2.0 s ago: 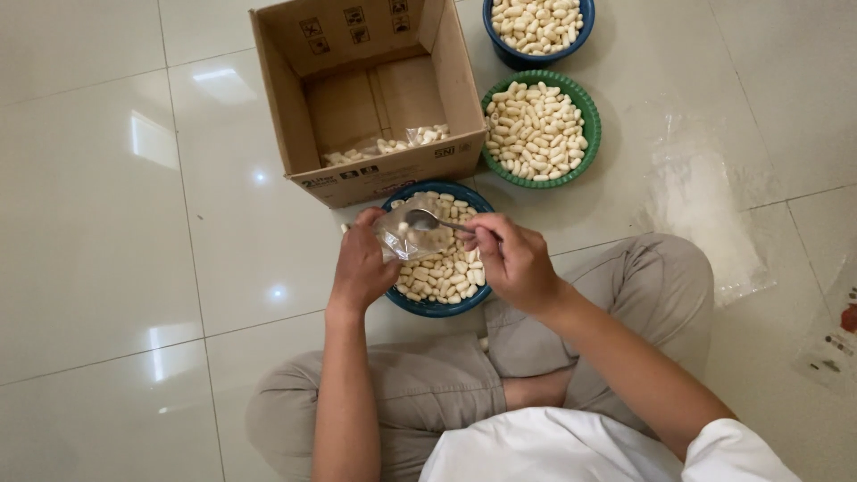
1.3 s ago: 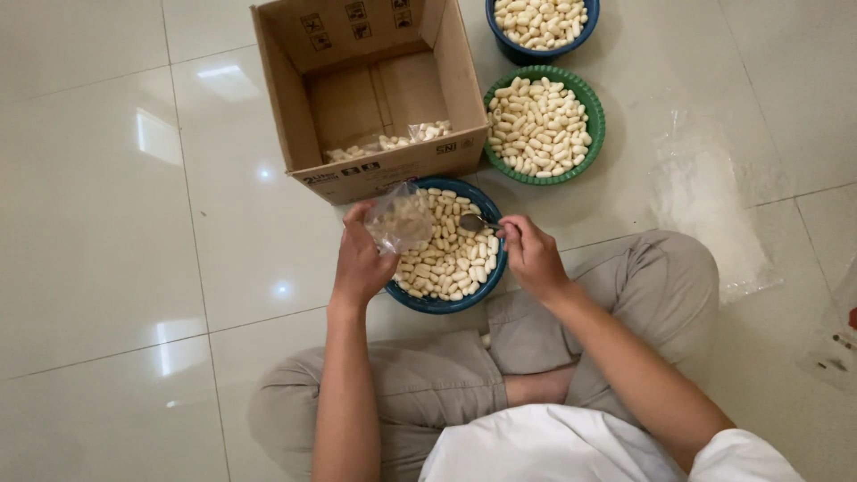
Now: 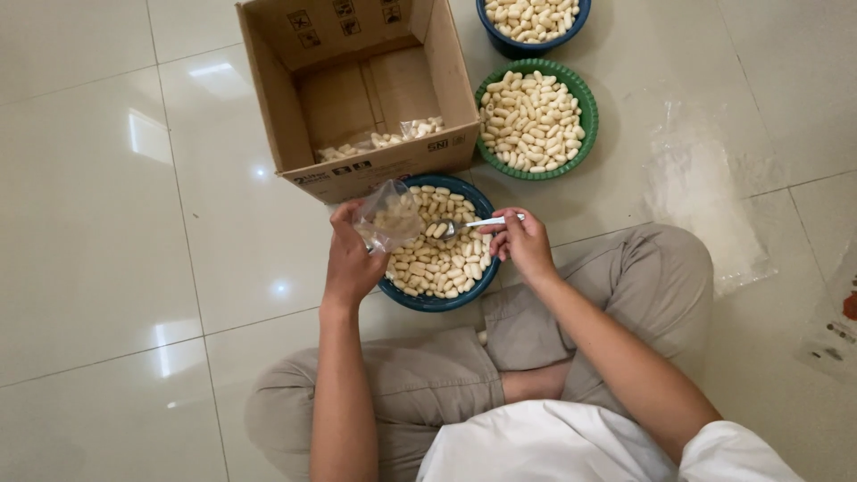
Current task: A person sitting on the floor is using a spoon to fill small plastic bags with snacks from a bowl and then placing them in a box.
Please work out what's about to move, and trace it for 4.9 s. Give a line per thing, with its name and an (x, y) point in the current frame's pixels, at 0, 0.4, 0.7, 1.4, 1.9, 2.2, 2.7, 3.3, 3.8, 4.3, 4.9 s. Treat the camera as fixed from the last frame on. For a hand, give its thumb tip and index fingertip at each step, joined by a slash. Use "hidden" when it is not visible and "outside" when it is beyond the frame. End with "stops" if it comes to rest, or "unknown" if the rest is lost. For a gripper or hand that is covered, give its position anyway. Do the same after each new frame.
metal spoon: (477, 224) (484, 220) (506, 200) (447, 211) (484, 225) (470, 232) (472, 228) (471, 228) (456, 237) (470, 227) (511, 186)
left hand: (389, 239)/(358, 210) (389, 243)/(357, 210) (391, 245)/(356, 207) (404, 252)/(374, 207) (401, 239)/(368, 199) (395, 241)/(364, 203) (396, 243)/(364, 207) (398, 239)/(363, 206) (401, 236)/(364, 203) (396, 239)/(362, 206) (398, 244)/(371, 200)
right hand: (511, 211)/(497, 213) (521, 206)/(508, 208) (552, 178)/(538, 184) (467, 208)/(453, 206) (506, 210)/(497, 216) (487, 223)/(478, 225) (501, 217)/(485, 218) (501, 217)/(488, 220) (481, 228)/(468, 228) (503, 215)/(489, 217) (565, 168)/(550, 169)

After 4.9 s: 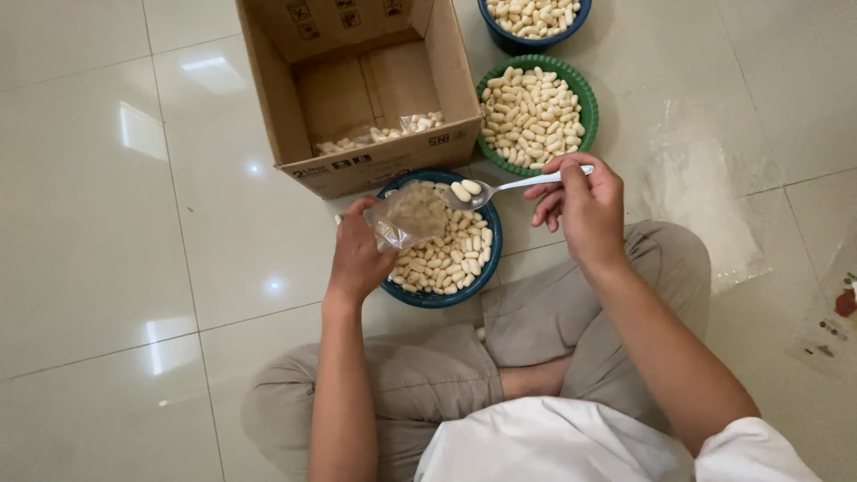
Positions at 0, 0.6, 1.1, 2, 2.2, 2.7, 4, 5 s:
metal spoon: (513, 185) (476, 192) (475, 229) (471, 227) (474, 229) (509, 205) (491, 222) (476, 225)
right hand: (567, 167)/(552, 168) (525, 202)/(502, 196) (494, 224)/(488, 224) (504, 217)/(490, 218) (507, 216)/(494, 219) (555, 185)/(540, 190) (512, 217)/(503, 218) (502, 214)/(489, 216)

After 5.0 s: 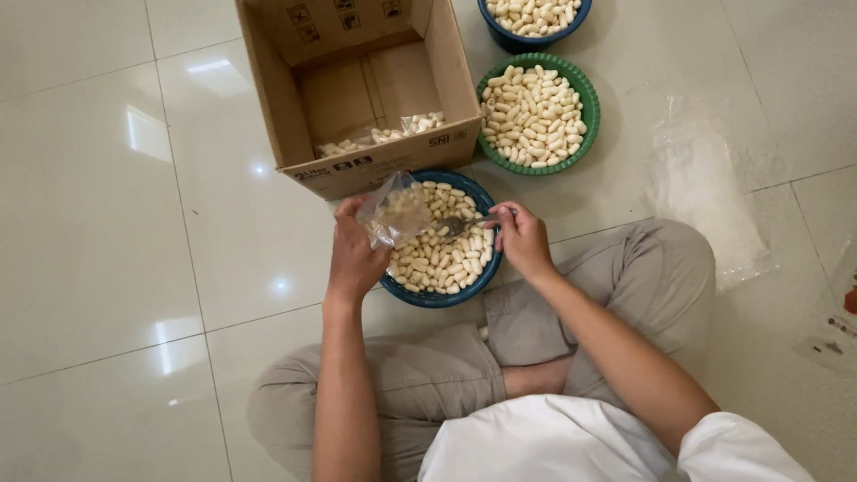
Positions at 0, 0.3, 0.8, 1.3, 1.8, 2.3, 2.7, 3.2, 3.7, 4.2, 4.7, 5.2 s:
metal spoon: (477, 221) (473, 223) (467, 228) (474, 219) (494, 207) (444, 198) (485, 201) (462, 226) (466, 222) (507, 195) (476, 191) (497, 190)
right hand: (502, 209)/(489, 212) (502, 212)/(487, 213) (491, 216)/(479, 217) (507, 206)/(494, 207) (532, 194)/(517, 195) (482, 206)/(462, 199) (513, 186)/(499, 194) (488, 215)/(474, 214) (498, 208)/(484, 212) (556, 171)/(540, 176) (526, 167)/(506, 178) (539, 189)/(520, 190)

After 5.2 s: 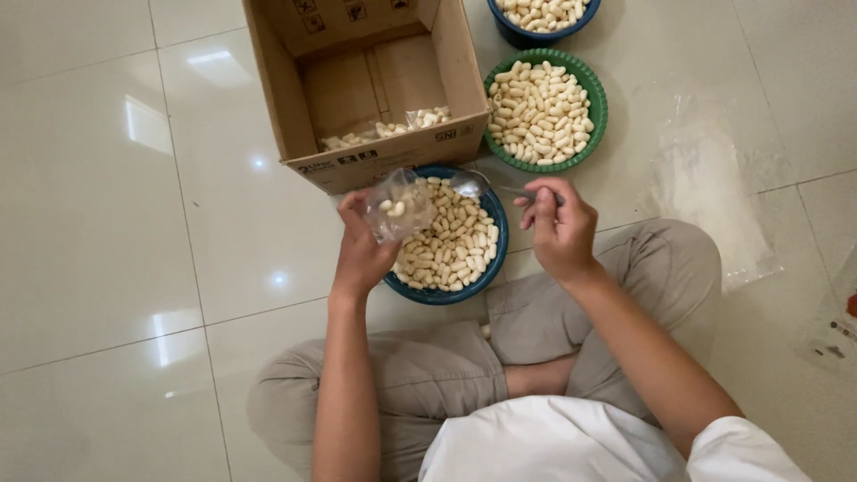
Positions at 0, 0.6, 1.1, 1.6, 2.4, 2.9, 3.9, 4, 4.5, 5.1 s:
metal spoon: (505, 189) (473, 219) (477, 224) (496, 197) (483, 191) (486, 206) (491, 225) (488, 223) (502, 219) (530, 211)
small clear plastic bag of snacks: (398, 208) (363, 202) (364, 201) (394, 206) (401, 206) (403, 225) (407, 187) (405, 192) (439, 198) (455, 225)
left hand: (405, 231)/(367, 198) (387, 218)/(342, 194) (387, 221)/(342, 196) (405, 228)/(364, 201) (408, 232)/(374, 203) (414, 236)/(386, 194) (436, 221)/(425, 190) (446, 226)/(433, 195) (454, 240)/(454, 220) (447, 287)/(469, 220)
right hand: (548, 189)/(528, 189) (496, 210)/(482, 211) (501, 210)/(487, 211) (533, 177)/(519, 182) (535, 207)/(511, 200) (464, 207)/(464, 206) (457, 221)/(453, 224) (456, 222)/(454, 225) (460, 204)/(443, 161) (475, 225)/(472, 228)

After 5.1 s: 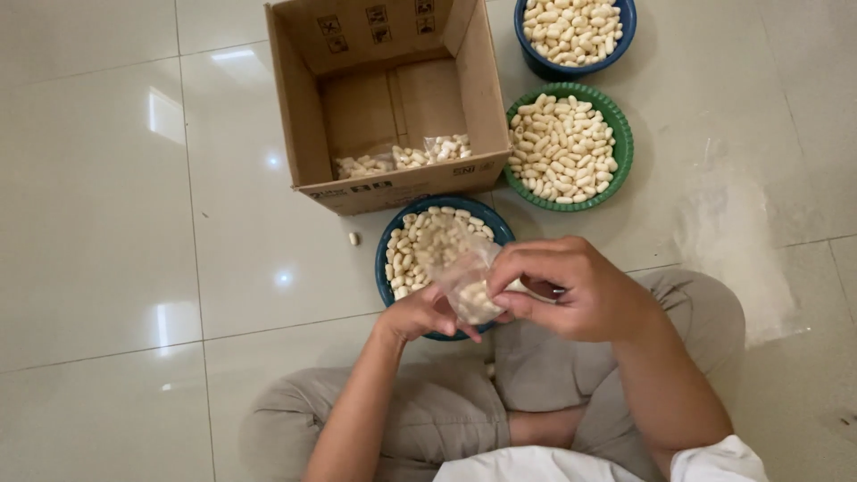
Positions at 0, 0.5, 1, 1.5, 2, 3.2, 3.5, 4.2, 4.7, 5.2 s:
metal spoon: (554, 292) (566, 309) (553, 297) (570, 272) (605, 258) (477, 244) (477, 250) (560, 229) (487, 246) (577, 238)
small clear plastic bag of snacks: (469, 281) (470, 290) (488, 298) (479, 281) (457, 274) (395, 236) (393, 236) (411, 242) (420, 247) (375, 222)
left hand: (455, 338)/(482, 265) (477, 335)/(471, 245) (477, 325)/(478, 263) (466, 301)/(466, 243) (448, 294)/(443, 232) (386, 261)/(362, 217) (386, 262)/(361, 216) (393, 274)/(373, 224) (406, 281)/(387, 228) (378, 262)/(368, 216)
right hand: (493, 300)/(490, 304) (496, 323)/(509, 337) (515, 298)/(507, 271) (526, 252)/(536, 213) (516, 302)/(499, 275) (508, 225)/(489, 234) (514, 222)/(496, 235) (648, 190)/(605, 206) (529, 233)/(506, 236) (622, 249)/(639, 240)

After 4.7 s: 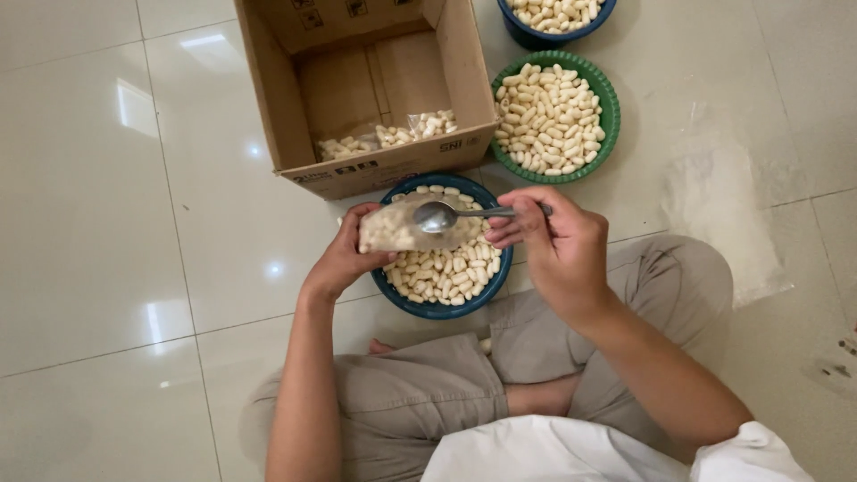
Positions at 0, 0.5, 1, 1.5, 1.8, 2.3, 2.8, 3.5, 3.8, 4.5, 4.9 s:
metal spoon: (479, 213) (571, 201) (508, 215) (486, 219) (484, 222) (497, 214) (548, 188) (487, 215) (525, 214) (481, 239) (481, 227)
small clear plastic bag of snacks: (412, 225) (365, 202) (363, 201) (370, 203) (376, 204) (388, 211) (397, 219) (395, 216) (386, 206) stops
left hand: (400, 260)/(378, 208) (371, 242)/(358, 196) (376, 243)/(349, 196) (379, 243)/(352, 196) (380, 243)/(357, 198) (385, 241)/(361, 199) (390, 248)/(364, 195) (396, 256)/(369, 199) (391, 246)/(361, 194) stops
right hand: (522, 196)/(499, 203) (617, 208)/(633, 199) (517, 217)/(515, 213) (504, 208)/(496, 210) (508, 207)/(499, 211) (534, 194)/(521, 200) (613, 150)/(595, 163) (537, 231)/(512, 218) (564, 203)/(549, 211) (501, 226)/(489, 230) (508, 216)/(495, 218)

